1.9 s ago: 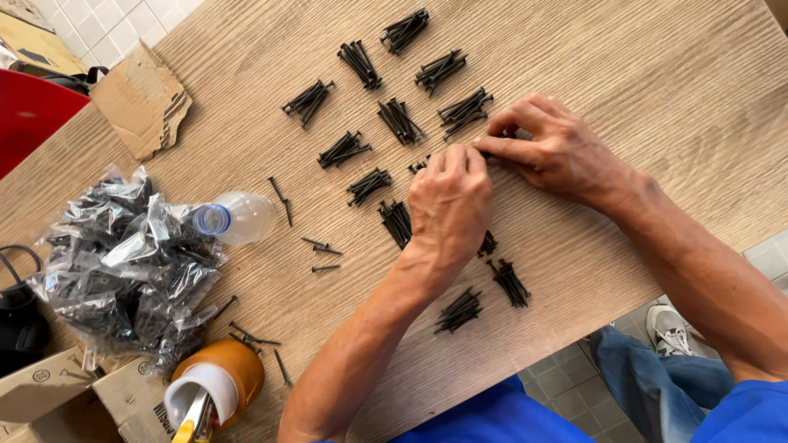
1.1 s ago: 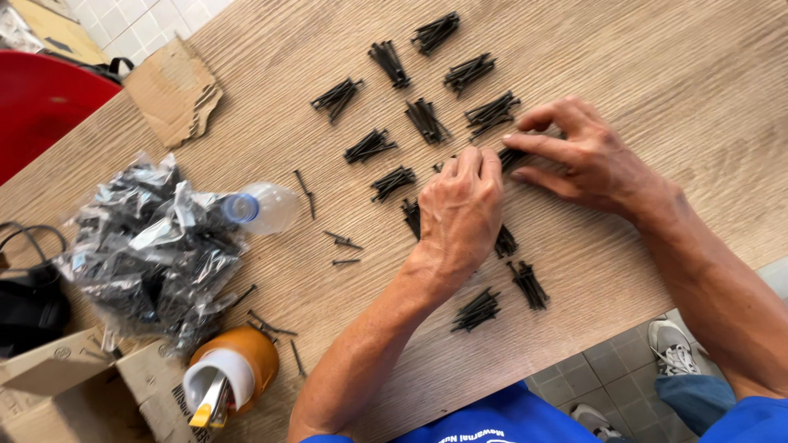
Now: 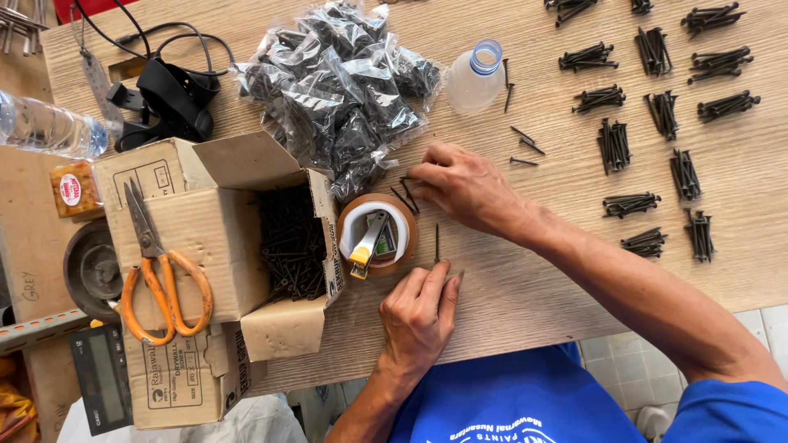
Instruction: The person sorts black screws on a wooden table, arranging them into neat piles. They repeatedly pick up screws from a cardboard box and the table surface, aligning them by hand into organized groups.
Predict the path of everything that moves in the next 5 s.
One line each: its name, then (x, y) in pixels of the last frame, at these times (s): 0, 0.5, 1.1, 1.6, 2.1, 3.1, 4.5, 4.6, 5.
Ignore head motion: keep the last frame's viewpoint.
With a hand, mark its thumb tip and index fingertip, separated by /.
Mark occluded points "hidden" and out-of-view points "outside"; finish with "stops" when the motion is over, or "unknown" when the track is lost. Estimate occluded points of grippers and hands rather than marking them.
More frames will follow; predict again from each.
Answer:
bundle of black screws: (406, 197) (433, 186) (456, 234) (475, 270) (476, 273) (473, 275) hidden hidden (479, 279)
left hand: (456, 277)/(448, 264) (454, 272)/(446, 259) (463, 269)/(464, 257) (470, 279)/(471, 252) (476, 275)/(478, 244) (472, 279)/(475, 243) (470, 290)/(473, 286) (464, 294)/(463, 290) (275, 282)/(248, 258)
right hand: (412, 191)/(412, 177) (433, 191)/(427, 175) (457, 247)/(451, 223) (485, 273)/(468, 264) (491, 275)/(483, 272) (483, 279)/(473, 277) (295, 239)/(317, 241) (295, 242)/(314, 243) (301, 238)/(311, 239)

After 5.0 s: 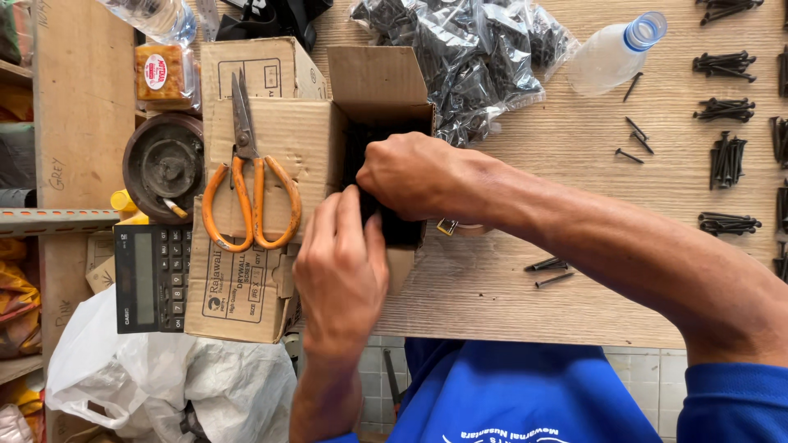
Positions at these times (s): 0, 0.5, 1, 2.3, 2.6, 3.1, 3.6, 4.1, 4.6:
handful of black screws: hidden hidden hidden (570, 165) (571, 186) (558, 187) (550, 187) (556, 189) (569, 186)
left hand: (370, 218)/(353, 186) (381, 223)/(364, 204) (359, 218)/(368, 207) (532, 176)/(548, 153) (552, 200)/(562, 185) (535, 212)/(546, 189) (537, 213)/(554, 194) (544, 222)/(579, 192) (596, 221)/(571, 209)
right hand: (384, 184)/(391, 188) (389, 176)/(391, 179) (399, 181)/(381, 174) (569, 168)/(561, 164) (572, 209)/(573, 192) (591, 204)/(578, 192) (577, 194)/(569, 173) (591, 219)/(594, 218) (611, 214)/(612, 204)

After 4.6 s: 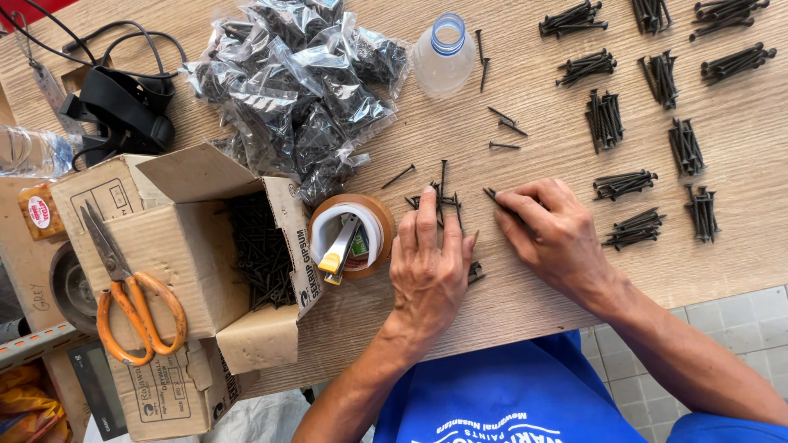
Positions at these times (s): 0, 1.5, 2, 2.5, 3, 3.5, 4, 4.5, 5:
bundle of black screws: (474, 272) (474, 272) (474, 272) (458, 268) (466, 278) (527, 291) outside (742, 120) (749, 116)
left hand: (472, 229)/(451, 219) (465, 230)/(471, 231) (450, 233)/(467, 222) (455, 280)/(459, 272) (448, 284)/(457, 262) (515, 307)/(523, 283) (774, 261)/(768, 245) (724, 122)/(721, 115) (718, 117)/(722, 117)
right hand: (500, 208)/(497, 198) (506, 212)/(504, 203) (483, 237)/(478, 220) (468, 264)/(454, 251) (471, 283)/(462, 261) (554, 306)/(533, 282) (786, 262)/(769, 245) (743, 125)/(737, 100) (741, 133)/(742, 96)

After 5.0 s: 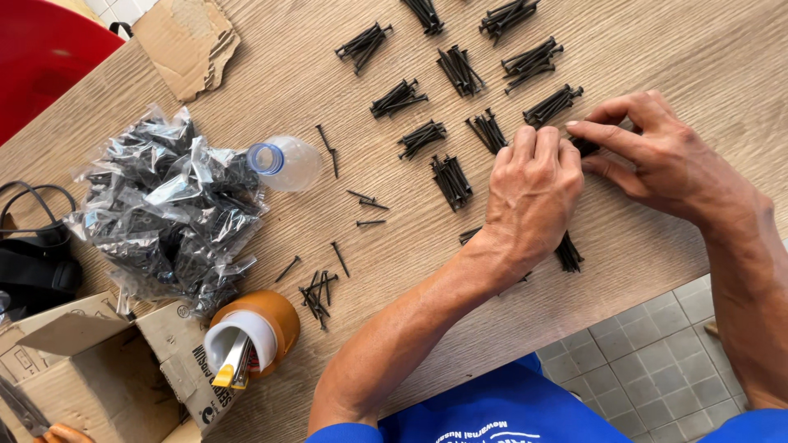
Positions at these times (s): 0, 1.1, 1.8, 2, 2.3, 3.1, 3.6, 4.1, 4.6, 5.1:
handful of black screws: (318, 295) (318, 295) (318, 295) (316, 287) (337, 294) (380, 300) (398, 296) (395, 301) (359, 311) (382, 300)
left hand: (553, 152)/(559, 151) (472, 255)/(449, 237) (327, 313)/(308, 298) (340, 318)/(313, 298) (338, 327)/(333, 306) (345, 333)/(337, 323) (340, 319)/(344, 317) (341, 323)/(340, 316) (340, 327)/(347, 317) (336, 336)/(344, 328)
right hand: (587, 157)/(573, 126) (590, 163)/(571, 125) (476, 263)/(461, 240) (357, 295)/(329, 276) (358, 296)/(341, 293) (400, 308)/(389, 286) (407, 297)/(392, 282) (406, 304)/(397, 292) (377, 318)/(366, 315) (397, 298)/(387, 296)

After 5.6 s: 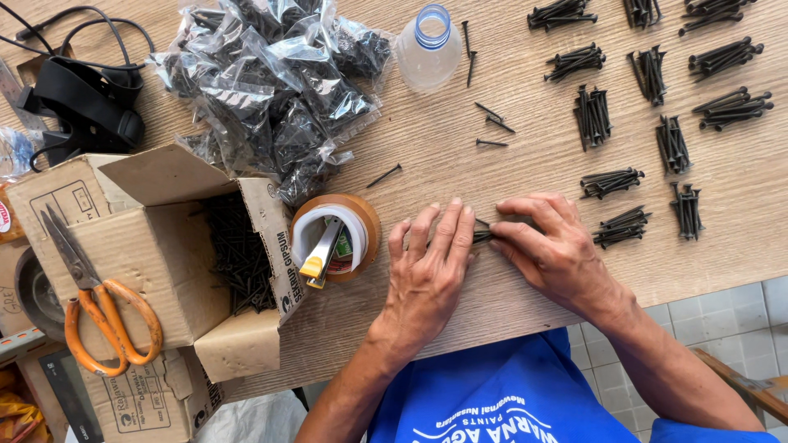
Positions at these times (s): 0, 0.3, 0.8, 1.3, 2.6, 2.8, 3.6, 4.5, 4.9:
handful of black screws: (480, 233) (486, 240) (488, 240) (489, 242) (439, 258) (431, 259) (440, 261) (470, 276) (615, 288)
left hand: (465, 252)/(471, 211) (462, 256)/(480, 235) (462, 251)/(475, 236) (462, 253)/(480, 229) (421, 279)/(407, 254) (410, 281)/(394, 258) (433, 270)/(430, 248) (465, 283)/(466, 264) (593, 304)/(602, 283)
right hand: (494, 239)/(490, 229) (493, 243)/(484, 233) (502, 247)/(492, 224) (512, 237)/(493, 230) (474, 275)/(461, 265) (464, 273)/(453, 267) (435, 245)/(432, 233) (492, 282)/(472, 260) (650, 298)/(619, 277)

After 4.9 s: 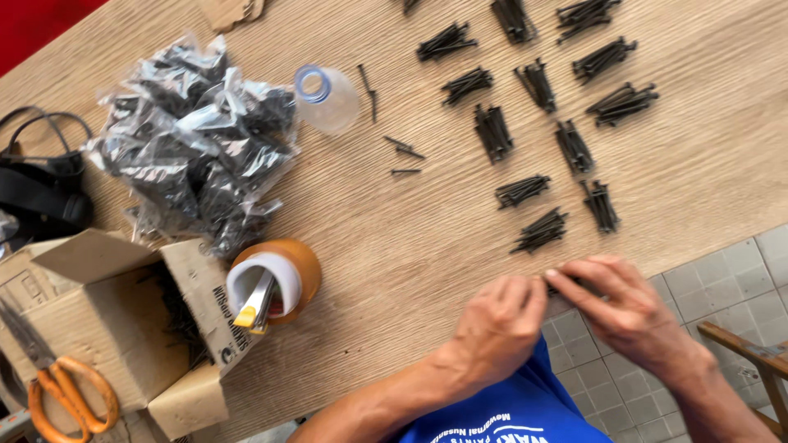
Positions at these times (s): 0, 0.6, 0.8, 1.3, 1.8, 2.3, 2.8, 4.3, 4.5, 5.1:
handful of black screws: (549, 285) (650, 151) (641, 145) (644, 143) (641, 144) (642, 145) (637, 146) (637, 148) (637, 148) hidden
left hand: (532, 303)/(539, 282) (625, 161)/(623, 157) (606, 158)/(611, 148) (627, 160)/(610, 156) (625, 166)/(596, 155) (587, 159)/(596, 153) (585, 159)/(592, 153) (433, 256)/(423, 263) (367, 325)/(352, 348) (84, 390)/(84, 369)
right hand: (583, 290)/(552, 274) (657, 158)/(644, 136) (650, 150)/(637, 131) (648, 160)/(646, 129) (692, 128)/(666, 114) (683, 134)/(686, 107) (634, 181)/(631, 125) (580, 189)/(578, 183) (417, 297)/(405, 285) (182, 329)/(182, 326)

